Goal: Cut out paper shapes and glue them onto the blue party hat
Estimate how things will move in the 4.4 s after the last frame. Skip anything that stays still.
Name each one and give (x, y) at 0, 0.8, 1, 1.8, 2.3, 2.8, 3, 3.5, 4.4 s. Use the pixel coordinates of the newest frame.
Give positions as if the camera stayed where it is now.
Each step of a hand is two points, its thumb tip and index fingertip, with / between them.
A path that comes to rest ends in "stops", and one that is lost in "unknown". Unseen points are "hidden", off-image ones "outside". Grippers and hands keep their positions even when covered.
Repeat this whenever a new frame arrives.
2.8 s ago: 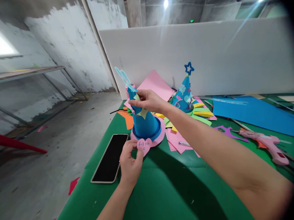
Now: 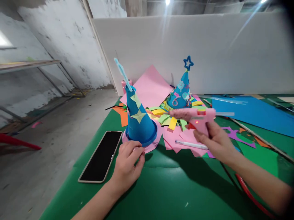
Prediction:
pink paper heart: hidden (146, 144) (156, 160) (159, 173) stops
pink hot glue gun: hidden (176, 131) (185, 133) (189, 167) (181, 162) (189, 174) (185, 166) (186, 165) (191, 181)
left hand: (142, 153)/(146, 152) (139, 148)/(142, 148) (145, 166)/(152, 162) (163, 204)/(160, 178) (161, 207)/(161, 184) (161, 213)/(160, 188) (162, 213)/(161, 189) (162, 212)/(161, 189) (159, 210)/(159, 189)

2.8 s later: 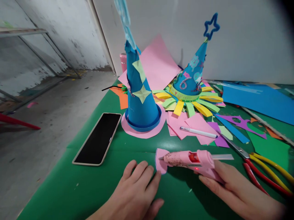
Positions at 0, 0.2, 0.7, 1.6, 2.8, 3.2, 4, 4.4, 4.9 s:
pink hot glue gun: (195, 161) (192, 153) (193, 153) (197, 169) (200, 169) (200, 161) (201, 155) (194, 150) (207, 163)
right hand: (201, 177)/(197, 172) (200, 171)/(196, 169) (200, 172)/(195, 169) (209, 189)/(196, 173) (212, 189)/(202, 178) (209, 179)/(204, 173) (208, 172)/(208, 173) (202, 164)/(195, 158) (217, 181)/(213, 179)

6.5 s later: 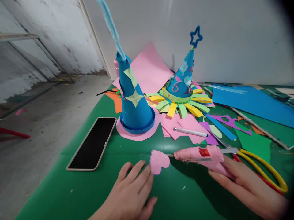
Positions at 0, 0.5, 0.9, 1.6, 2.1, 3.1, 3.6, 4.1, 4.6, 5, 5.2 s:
pink paper heart: (158, 161) (158, 161) (158, 161) (158, 162) (159, 162) (156, 161) (154, 151) (139, 119) (140, 117) stops
pink hot glue gun: (205, 156) (259, 129) (257, 132) (254, 139) stops
left hand: (157, 197)/(157, 176) (155, 196)/(156, 176) (154, 195)/(156, 175) (155, 193)/(156, 176) (153, 178)/(156, 175) (149, 174)/(156, 173) (141, 160)/(147, 162) (126, 121)/(118, 112) (143, 118)/(122, 94) (142, 115)/(130, 99) (143, 115)/(131, 101)
right hand: (212, 176)/(207, 169) (254, 140)/(250, 141) unknown

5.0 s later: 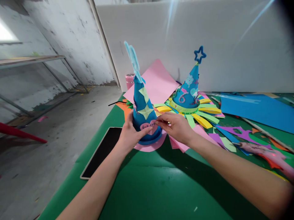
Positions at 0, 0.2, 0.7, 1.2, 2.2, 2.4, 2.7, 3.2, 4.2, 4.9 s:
pink paper heart: (149, 127) (149, 127) (150, 127) (150, 126) (150, 126) (149, 126) (149, 125) (147, 127) (143, 131) (143, 129)
left hand: (152, 126)/(141, 111) (152, 127)/(141, 113) (151, 126)/(141, 112) (144, 123)/(143, 111) (146, 126)/(141, 113) (144, 124)/(142, 112) (153, 131)/(139, 111) (151, 132)/(140, 111) (150, 135)/(139, 115) (149, 134)/(132, 112)
right hand: (157, 123)/(155, 123) (157, 124)/(155, 123) (156, 122)/(156, 112) (158, 120)/(156, 114) (155, 119)/(156, 110) (156, 118)/(154, 112) (157, 119)/(155, 113) (155, 122)/(154, 110) (163, 125)/(158, 118) (200, 135)/(201, 139)

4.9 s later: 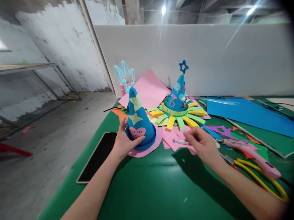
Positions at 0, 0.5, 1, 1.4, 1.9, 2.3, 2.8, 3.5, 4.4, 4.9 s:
white pen: (184, 142) (184, 142) (188, 141) (193, 137) (195, 128) (189, 134) stops
small pink paper sheet: (187, 136) (187, 136) (187, 136) (187, 136) (187, 136) (187, 136) (187, 136) (194, 132) (187, 145) (180, 150)
left hand: (143, 136)/(126, 116) (144, 135)/(127, 114) (142, 135)/(124, 114) (172, 156)/(176, 151) (176, 148)/(174, 147) (176, 150)/(175, 150) (190, 161)/(189, 152) (191, 154)/(188, 144) (181, 142)/(178, 150) (174, 142)/(170, 152)
right hand: (186, 134)/(187, 138) (223, 149)/(222, 142) (188, 143)/(186, 140) (197, 140)/(194, 140) (197, 133)/(196, 132) (192, 130)/(189, 127) (189, 132)/(189, 131) (192, 122)/(195, 124) (187, 135)/(187, 136) (213, 114)/(210, 116)

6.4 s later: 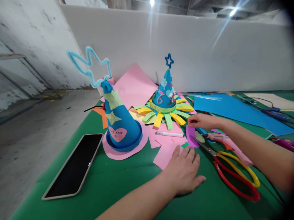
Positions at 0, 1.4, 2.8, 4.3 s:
small pink paper sheet: (165, 155) (162, 152) (167, 148) (167, 148)
purple paper rectangle: (192, 136) (214, 101) (165, 157) (166, 139)
purple paper scrap with cutouts: (208, 126) (208, 126) (208, 126) (237, 100)
left hand: (209, 179)/(201, 156) (199, 158)/(193, 144) (163, 158)/(162, 174) (160, 138)/(162, 149)
right hand: (191, 125)/(193, 127) (224, 98)/(221, 97) (202, 121)/(200, 120) (242, 89)/(236, 89)

